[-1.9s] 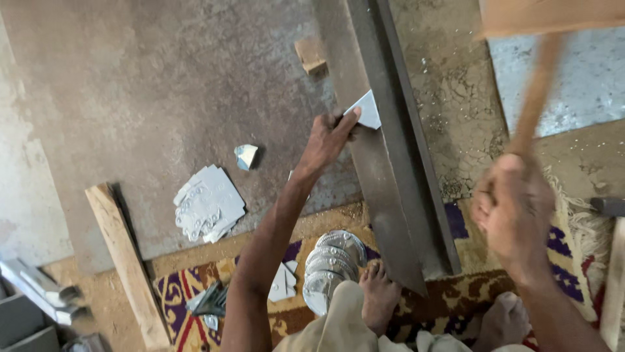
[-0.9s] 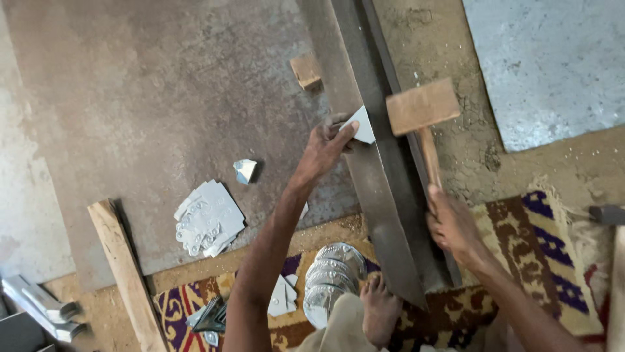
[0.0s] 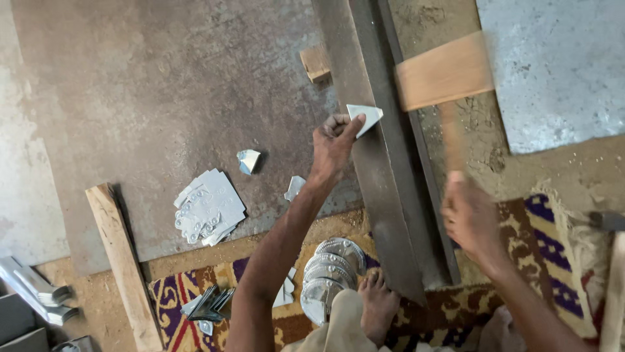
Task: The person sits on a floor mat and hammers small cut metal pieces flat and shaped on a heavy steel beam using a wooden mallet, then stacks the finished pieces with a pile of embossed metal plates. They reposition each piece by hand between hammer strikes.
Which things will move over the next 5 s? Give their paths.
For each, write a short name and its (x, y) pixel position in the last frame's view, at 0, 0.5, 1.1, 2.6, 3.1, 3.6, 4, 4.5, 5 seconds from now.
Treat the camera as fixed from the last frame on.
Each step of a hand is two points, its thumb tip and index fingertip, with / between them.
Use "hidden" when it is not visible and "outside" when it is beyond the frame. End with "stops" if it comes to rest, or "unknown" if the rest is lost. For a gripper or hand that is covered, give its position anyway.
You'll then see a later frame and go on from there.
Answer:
wooden mallet: (447, 100) (448, 109) (423, 138) hidden (448, 146) stops
folded metal corner piece: (364, 118) (365, 117) (252, 163) (210, 336) (209, 328) stops
shiny folded metal corner piece: (248, 161) (248, 161) (252, 173) (210, 338) (210, 329) stops
left hand: (361, 119)/(357, 123) (363, 117)/(360, 121) (255, 161)/(247, 162) (217, 327)/(196, 340) (244, 279)/(229, 276) (306, 192)/(282, 182) (309, 188)/(282, 178) (306, 189)/(281, 178) (298, 191)/(293, 188)
right hand: (458, 182)/(454, 178) (451, 181)/(441, 204) (415, 201)/(426, 217) unknown

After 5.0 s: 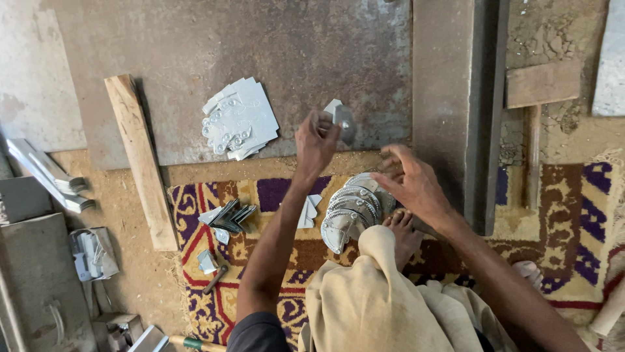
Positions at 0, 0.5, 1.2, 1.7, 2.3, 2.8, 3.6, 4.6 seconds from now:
wooden mallet: (536, 103) (536, 103) (536, 103) (536, 103) (536, 103) (536, 103) (533, 99) (514, 33)
small embossed metal piece: (338, 119) (393, 158) (399, 162) (417, 145) (432, 138) (433, 86) (449, 35) (446, 36)
small embossed metal piece: hidden hidden (395, 162) (376, 108) (369, 66) stops
left hand: (341, 125)/(335, 120) (389, 158)/(391, 149) (395, 163)/(395, 158) (370, 98)/(364, 84) (415, 130)/(420, 124) (443, 79)/(439, 82) (461, 18)/(458, 23) (455, 21)/(452, 27)
right hand: (372, 178)/(383, 153) (382, 192)/(393, 137) (392, 196)/(396, 141) (399, 172)/(427, 130) (416, 162)/(457, 113) (480, 154)/(523, 108) (529, 163)/(549, 164) (542, 108)/(519, 129)

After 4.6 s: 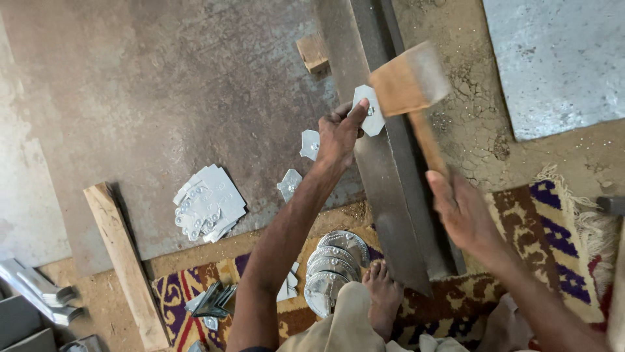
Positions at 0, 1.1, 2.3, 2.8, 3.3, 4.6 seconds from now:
wooden mallet: (414, 106) (417, 100) (446, 85) (450, 124) (450, 109) (438, 133)
right hand: (445, 175)/(438, 191) (462, 169)/(448, 190) (460, 179)/(450, 196) (456, 193)/(454, 205) (481, 162)/(455, 188) (444, 196)/(443, 217)

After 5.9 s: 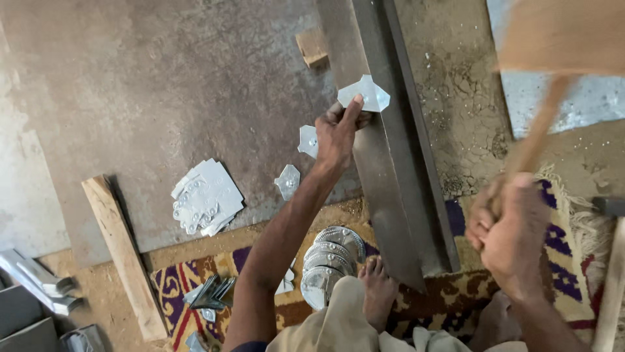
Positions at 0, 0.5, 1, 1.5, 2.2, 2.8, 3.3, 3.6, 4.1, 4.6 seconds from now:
wooden mallet: (561, 73) (559, 82) (510, 79) (433, 105) (431, 124) (436, 117) (419, 121) (423, 119) outside outside
small embossed metal piece: (364, 96) (365, 95) (361, 95) (360, 95) (360, 99) (363, 107) (366, 112) (368, 114) (373, 115) (376, 116)
left hand: (359, 100)/(364, 102) (358, 102)/(364, 102) (358, 99)/(365, 100) (358, 100)/(363, 101) (360, 115)/(360, 110) (367, 115)/(358, 96) (372, 113)/(367, 109) (359, 110)/(365, 119) (363, 112)/(369, 119) (365, 114)/(373, 121)
right hand: (506, 182)/(477, 198) (490, 167)/(467, 192) (483, 158)/(455, 181) (461, 163)/(443, 186) (436, 199)/(438, 203) (440, 199)/(439, 209) (432, 199)/(438, 214) (437, 197)/(438, 212) (543, 213)/(512, 212) (574, 206)/(525, 216)

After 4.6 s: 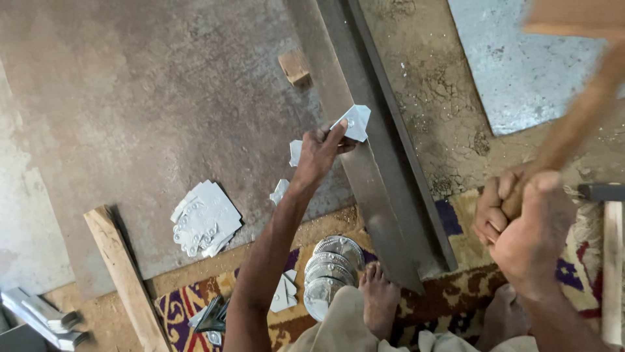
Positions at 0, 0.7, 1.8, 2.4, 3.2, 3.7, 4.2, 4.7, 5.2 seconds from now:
wooden mallet: (603, 68) (493, 85) (464, 98) (428, 118) (399, 114) (431, 121) (405, 143) (405, 141) (440, 125)
small embossed metal piece: (353, 122) (353, 124) (354, 126) (348, 114) (348, 118) (336, 126) (251, 154) stops
small embossed metal piece: (296, 153) (296, 153) (296, 153) (296, 153) (296, 153) (296, 153) (296, 153) (297, 160) (313, 149)
left hand: (342, 121)/(352, 127) (345, 126)/(350, 131) (345, 126)/(351, 133) (342, 119)/(343, 117) (344, 121)/(344, 123) (322, 129)/(325, 131) (285, 157)/(262, 150) (313, 155)/(282, 150) (311, 145)/(305, 137)
right hand: (530, 185)/(492, 200) (459, 165)/(445, 193) (455, 173)/(438, 195) (432, 191)/(435, 207) (444, 172)/(436, 201) (438, 183)/(440, 209) (410, 206)/(419, 221) (411, 206)/(413, 217) (437, 191)/(439, 200)

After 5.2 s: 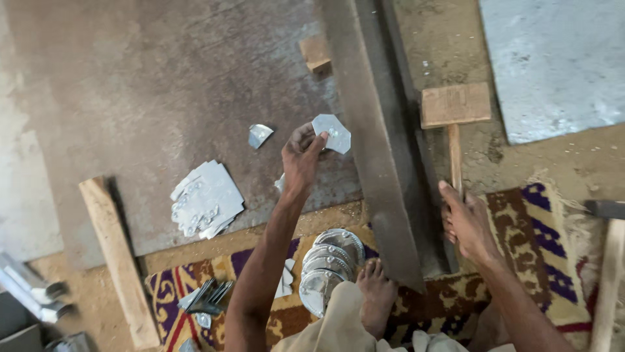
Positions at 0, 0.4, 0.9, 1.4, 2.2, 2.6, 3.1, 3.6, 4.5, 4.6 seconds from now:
wooden mallet: (454, 123) (460, 135) (459, 140) (459, 140) (459, 140) (459, 138) (472, 115) outside outside (512, 97)
small embossed metal piece: (331, 133) (366, 148) (398, 176) (405, 176) (358, 108) (369, 107) (371, 110) stops
left hand: (324, 131)/(318, 123) (355, 146)/(350, 132) (384, 181)/(382, 154) (377, 182)/(385, 168) (355, 105)/(355, 105) (363, 106)/(367, 106) (367, 108)/(370, 108) stops
right hand: (444, 189)/(444, 199) (457, 193)/(476, 189) (386, 210)/(416, 147) (393, 209)/(423, 152) (455, 191)/(482, 185) (459, 198)/(476, 194) (460, 183)/(460, 196) (509, 184)/(484, 203) (503, 184)/(481, 200) (476, 184)/(464, 197)

